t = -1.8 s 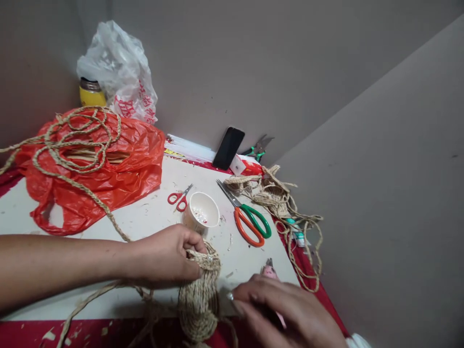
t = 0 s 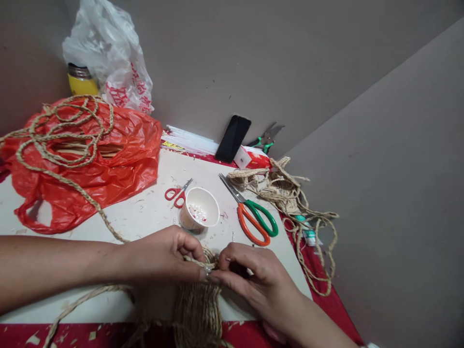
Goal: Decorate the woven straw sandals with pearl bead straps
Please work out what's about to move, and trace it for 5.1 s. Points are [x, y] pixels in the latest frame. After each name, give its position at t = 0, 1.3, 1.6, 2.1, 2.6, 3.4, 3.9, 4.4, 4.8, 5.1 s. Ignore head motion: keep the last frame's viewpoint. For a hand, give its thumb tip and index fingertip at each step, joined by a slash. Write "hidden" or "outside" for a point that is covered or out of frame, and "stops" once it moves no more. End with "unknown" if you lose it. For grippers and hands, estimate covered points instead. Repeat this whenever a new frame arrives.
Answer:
woven straw sandal: [198, 304] [197, 304] [197, 305] [196, 310] [204, 295] [199, 299] [200, 295] [199, 295] [189, 297] [188, 297]
pearl bead strap: [207, 273] [206, 272] [207, 274] [210, 273] [215, 272] [201, 269] [201, 266] [202, 266] [197, 265] [197, 266]
left hand: [212, 278]/[205, 277] [211, 274]/[203, 280] [211, 281]/[203, 283] [210, 276]/[202, 278] [199, 255]/[202, 251] [189, 287]/[192, 266] [194, 285]/[194, 268] [195, 282]/[197, 266] [198, 257]/[192, 276] [195, 267]/[191, 285]
right hand: [213, 274]/[228, 284] [225, 287]/[219, 271] [218, 282]/[208, 269] [216, 284]/[199, 257] [225, 280]/[210, 273] [263, 267]/[254, 258] [240, 240]/[243, 251] [243, 254]/[241, 262] [212, 280]/[202, 283] [208, 283]/[199, 284]

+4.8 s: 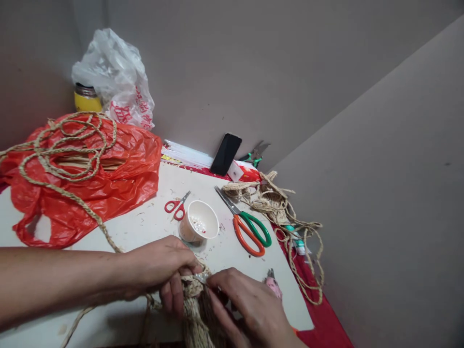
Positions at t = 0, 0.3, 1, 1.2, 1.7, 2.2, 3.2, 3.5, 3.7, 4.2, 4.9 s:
woven straw sandal: [196, 311] [195, 311] [203, 315] [203, 316] [205, 318] [205, 319] [207, 324] [208, 328] stops
pearl bead strap: [202, 277] [202, 278] [208, 284] stops
left hand: [203, 269]/[197, 290] [200, 279]/[196, 298] [207, 278]/[200, 292] [210, 277]/[203, 293] [206, 286]/[207, 292] [204, 281]/[205, 292] [216, 284]/[206, 293] [214, 284]/[204, 293] [214, 286]/[204, 295] [211, 282]/[203, 295] [210, 291]/[206, 291]
right hand: [216, 292]/[208, 296] [213, 296]/[204, 297] [225, 298]/[220, 303] [223, 297]/[219, 304] [222, 297]/[219, 304] [224, 300]/[219, 303] [221, 295]/[213, 302] [223, 294]/[216, 302] [223, 294]/[215, 302] stops

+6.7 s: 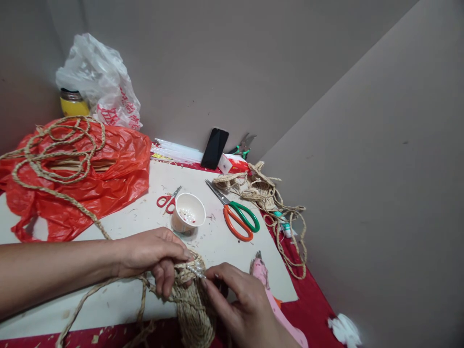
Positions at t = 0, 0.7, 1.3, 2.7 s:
left hand: [195, 258]/[193, 274] [201, 268]/[192, 277] [201, 265]/[193, 277] [201, 268]/[194, 274]

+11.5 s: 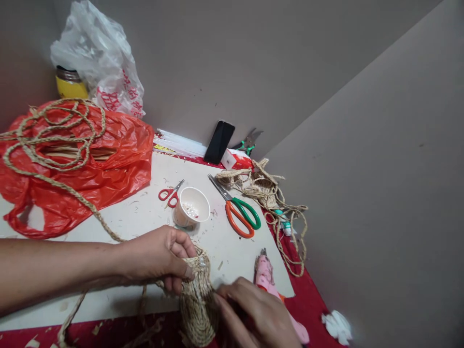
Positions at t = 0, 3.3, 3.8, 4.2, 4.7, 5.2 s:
pearl bead strap: [202, 263] [199, 276] [202, 280] [203, 278] [203, 275] [203, 272]
left hand: [199, 280]/[194, 261] [193, 286]/[196, 272] [196, 281]/[196, 276] [197, 281]/[196, 276] [199, 276]/[196, 271] [201, 273]/[196, 269]

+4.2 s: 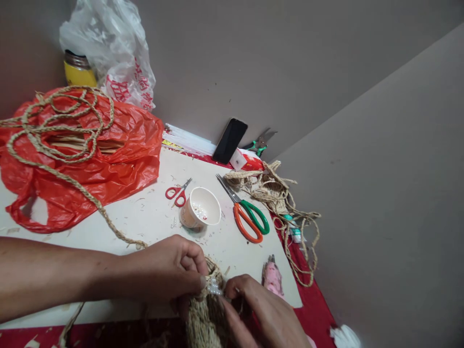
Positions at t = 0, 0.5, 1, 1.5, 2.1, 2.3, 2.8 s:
pearl bead strap: [213, 286] [213, 283] [213, 280] [212, 279] [207, 277] stops
left hand: [207, 289]/[205, 283] [209, 284]/[206, 278] [211, 281]/[205, 276] [216, 280]/[205, 277] [208, 289]/[204, 287] [208, 291]/[204, 288] [207, 294]/[202, 291]

